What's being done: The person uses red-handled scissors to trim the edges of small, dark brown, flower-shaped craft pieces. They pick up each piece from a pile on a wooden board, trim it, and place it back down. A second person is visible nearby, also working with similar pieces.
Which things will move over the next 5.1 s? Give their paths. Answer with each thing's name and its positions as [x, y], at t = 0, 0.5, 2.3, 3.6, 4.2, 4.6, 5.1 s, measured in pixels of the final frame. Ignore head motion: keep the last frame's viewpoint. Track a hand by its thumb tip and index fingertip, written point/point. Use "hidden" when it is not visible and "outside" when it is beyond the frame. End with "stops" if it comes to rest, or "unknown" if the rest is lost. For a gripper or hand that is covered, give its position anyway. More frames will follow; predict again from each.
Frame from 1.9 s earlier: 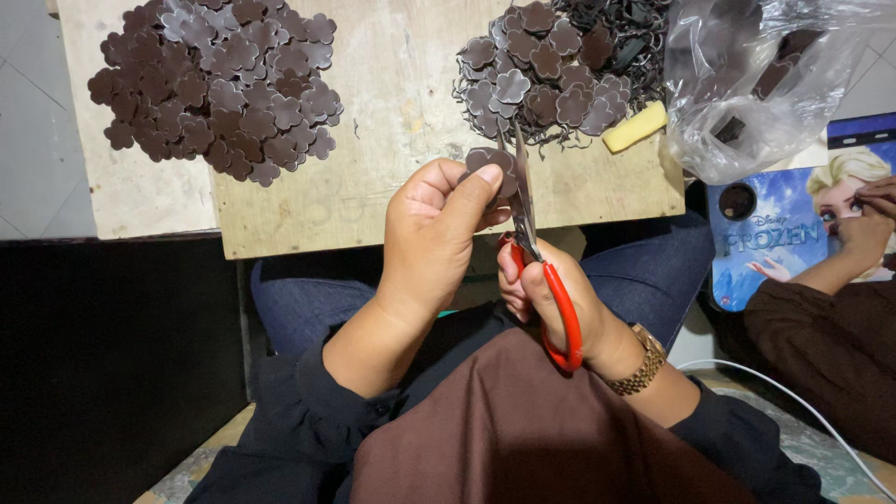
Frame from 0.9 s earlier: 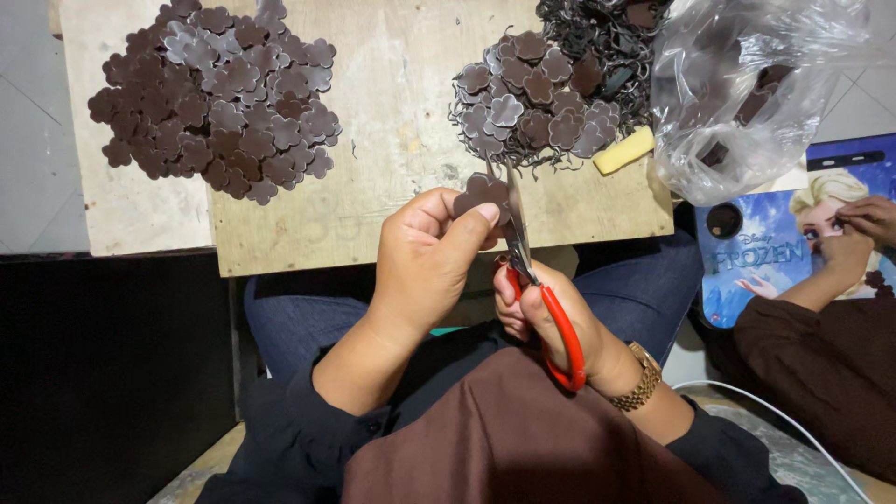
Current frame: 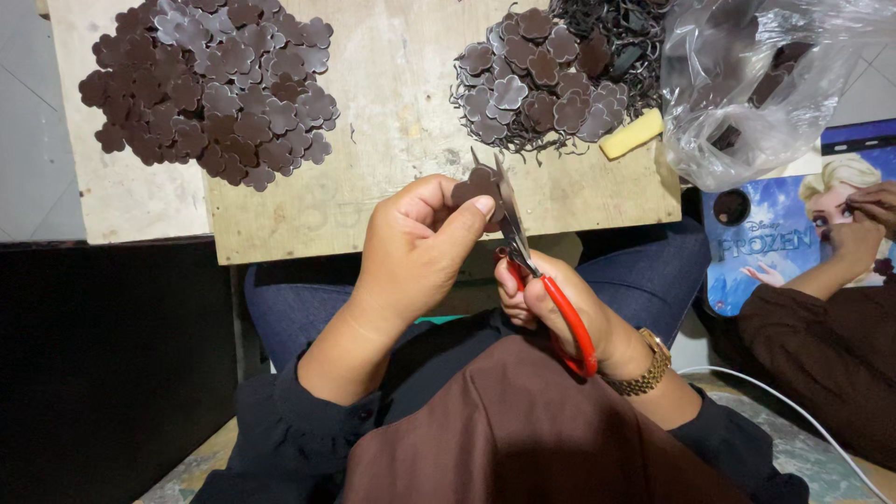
red-handled scissors: [521, 258] [520, 259] [538, 238] [529, 256] [533, 260] stops
brown flower-shaped piece: [479, 193] [476, 192] [511, 172] [501, 195] [508, 208] [513, 209] [517, 207]
right hand: [535, 287]/[513, 294] [531, 284]/[516, 296] [557, 268]/[520, 277] [545, 288]/[510, 293] [555, 301]/[493, 284] [557, 289]/[490, 280] [548, 278]/[500, 289]

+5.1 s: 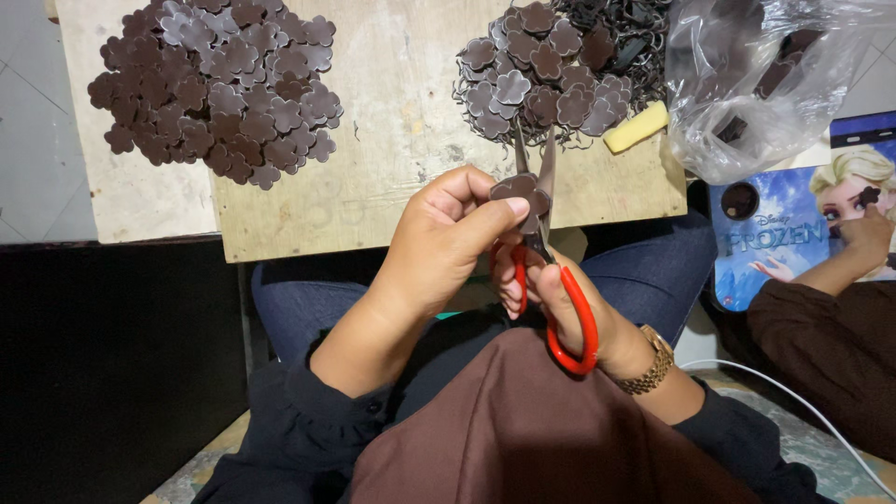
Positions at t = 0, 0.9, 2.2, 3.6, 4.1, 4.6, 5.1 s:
red-handled scissors: [538, 246] [529, 246] [522, 246] [519, 249] [542, 237] [555, 217] [550, 213]
brown flower-shaped piece: [519, 200] [505, 200] [482, 198] [460, 183] [471, 191] [480, 205] [472, 205]
left hand: [515, 203]/[503, 211] [500, 203]/[489, 213] [478, 191]/[475, 198] [463, 184]/[464, 174] [476, 191]/[470, 183] [484, 207]/[481, 197] [477, 204]/[478, 196]
right hand: [551, 271]/[503, 283] [545, 267]/[516, 285] [532, 269]/[519, 294] [530, 276]/[495, 276] [511, 265]/[520, 257] [499, 231]/[529, 223] [498, 227]/[527, 219]

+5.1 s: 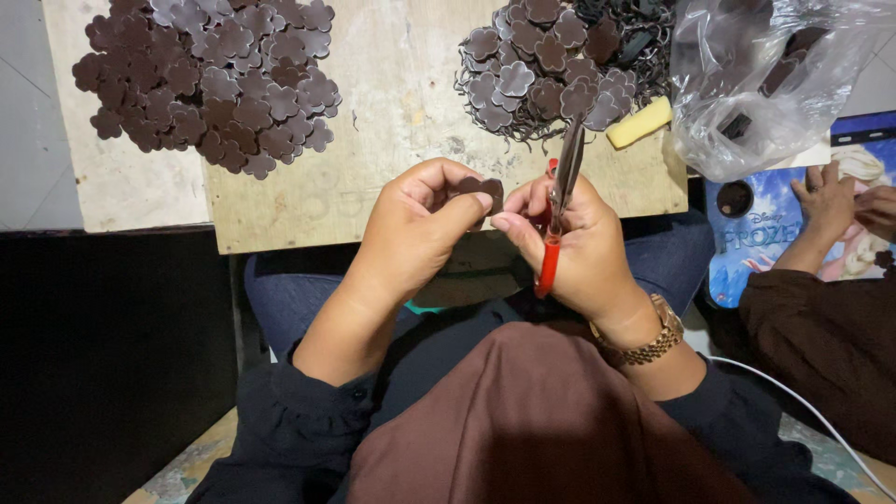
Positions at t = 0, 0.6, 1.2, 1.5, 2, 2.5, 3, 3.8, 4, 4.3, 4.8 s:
red-handled scissors: [557, 207] [534, 227] [513, 241] [512, 236] [512, 236] [514, 236] [515, 243] stops
brown flower-shaped piece: [477, 197] [460, 167] [469, 171] [468, 170] [467, 172] [466, 175] [466, 179] [470, 183] [467, 184] [465, 182] [475, 192]
left hand: [483, 197]/[484, 188] [468, 178]/[464, 158] [477, 184]/[466, 164] [476, 182]/[466, 165] [477, 185]/[465, 170] [473, 187]/[460, 168] [470, 191]/[442, 166] [474, 195]/[439, 174] [471, 195]/[435, 173] [467, 193]/[436, 174] [475, 201]/[444, 182]
right hand: [504, 221]/[534, 213] [500, 257]/[504, 230] [509, 272]/[490, 265] [509, 264]/[493, 271] [513, 261]/[501, 278] [516, 264]/[511, 283] [517, 273]/[516, 288] [521, 271]/[512, 289] stops

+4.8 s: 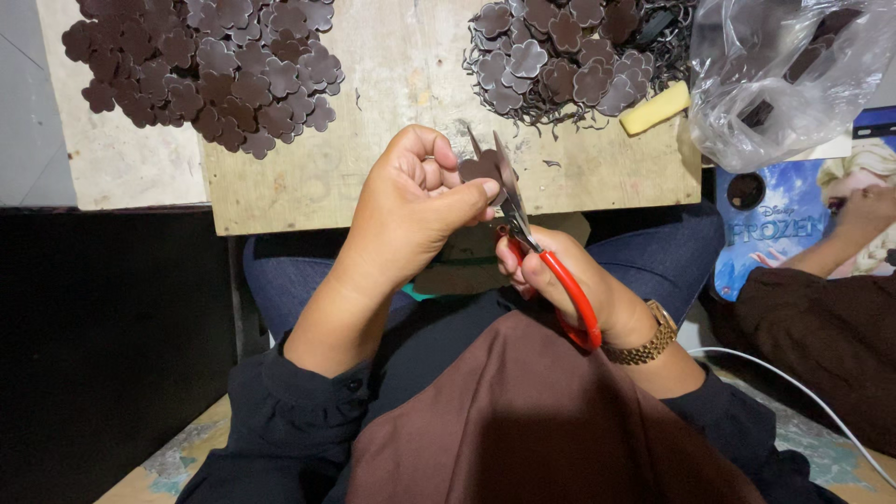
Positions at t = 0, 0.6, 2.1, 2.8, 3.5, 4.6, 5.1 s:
red-handled scissors: [519, 232] [523, 234] [530, 234] [535, 225] [531, 228] [534, 219] [528, 221]
brown flower-shaped piece: [483, 175] [491, 186] [507, 185] [509, 183] [506, 179] [516, 174] [500, 176]
left hand: [483, 185]/[451, 164] [496, 194]/[482, 184] [502, 190]/[497, 191] [510, 189]/[498, 194] [503, 180]/[498, 175] [509, 173]/[504, 173] [496, 170]/[495, 167]
right hand: [528, 262]/[512, 275] [539, 271]/[495, 267] [549, 265]/[489, 259] [544, 251]/[504, 259] [542, 256]/[499, 263] [531, 238]/[510, 257] [528, 244]/[514, 263]

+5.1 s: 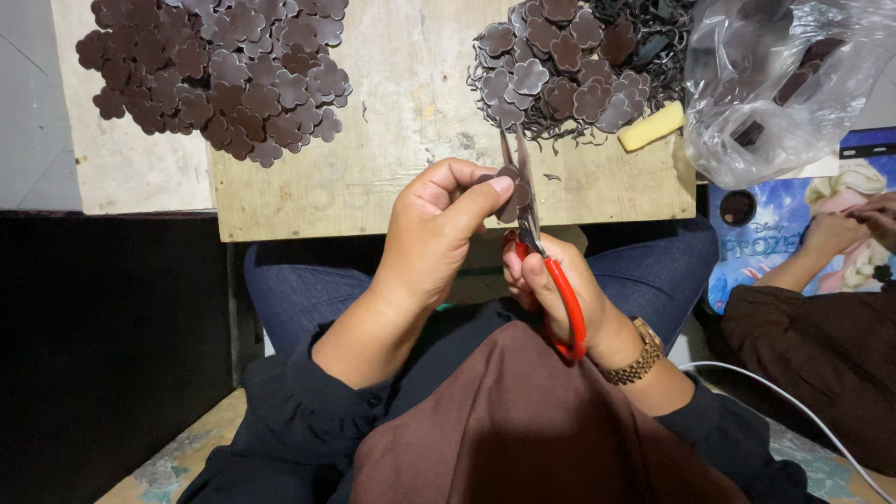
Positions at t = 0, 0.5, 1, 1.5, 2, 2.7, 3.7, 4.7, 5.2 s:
red-handled scissors: [531, 235] [525, 238] [524, 237] [522, 239] [555, 221] [647, 150] [665, 116] stops
brown flower-shaped piece: [504, 192] [493, 196] [479, 190] [472, 184] [479, 171] [254, 62] hidden hidden hidden
brown flower-shaped piece: [505, 113] [505, 113] [505, 113] [505, 113] [505, 113] [505, 113] [505, 113] [521, 119] [520, 124]
left hand: [501, 187]/[499, 183] [489, 186]/[488, 188] [483, 179]/[483, 182] [477, 176]/[474, 180] [472, 168]/[477, 167] [275, 70]/[249, 48] [520, 147]/[461, 69] [510, 135]/[507, 96] [519, 147]/[502, 117]
right hand: [531, 258]/[516, 276] [526, 264]/[515, 281] [523, 262]/[517, 280] [519, 262]/[519, 282] [561, 234]/[536, 262] [601, 165]/[606, 176] [613, 116]/[623, 123] stops

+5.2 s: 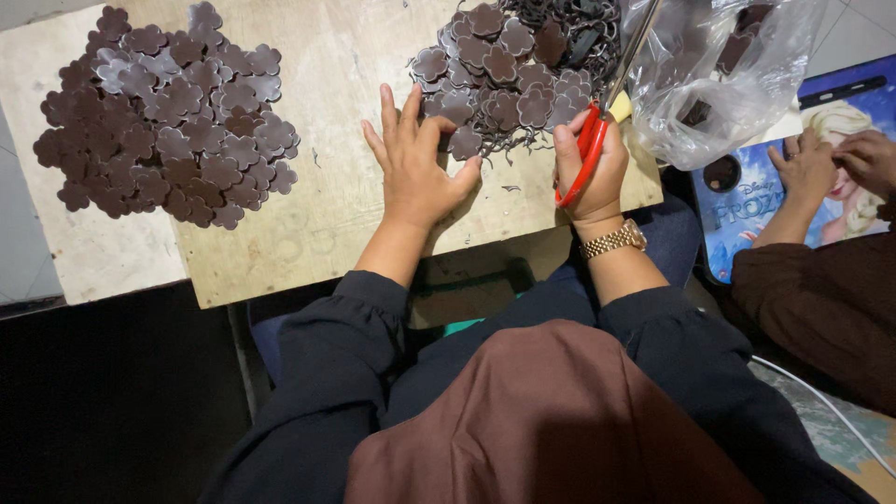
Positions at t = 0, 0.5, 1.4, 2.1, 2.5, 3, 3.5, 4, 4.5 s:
brown flower-shaped piece: [465, 143] [424, 159] [433, 159] [394, 178] [397, 187] [404, 190] [405, 188] [405, 187] [472, 178]
left hand: [474, 162]/[451, 136] [435, 176]/[412, 147] [402, 165]/[443, 129] [382, 147]/[409, 177] [360, 148]/[448, 130] [317, 157]/[456, 130] [326, 147]/[464, 139] [338, 158]/[466, 143] [498, 178]/[514, 159]

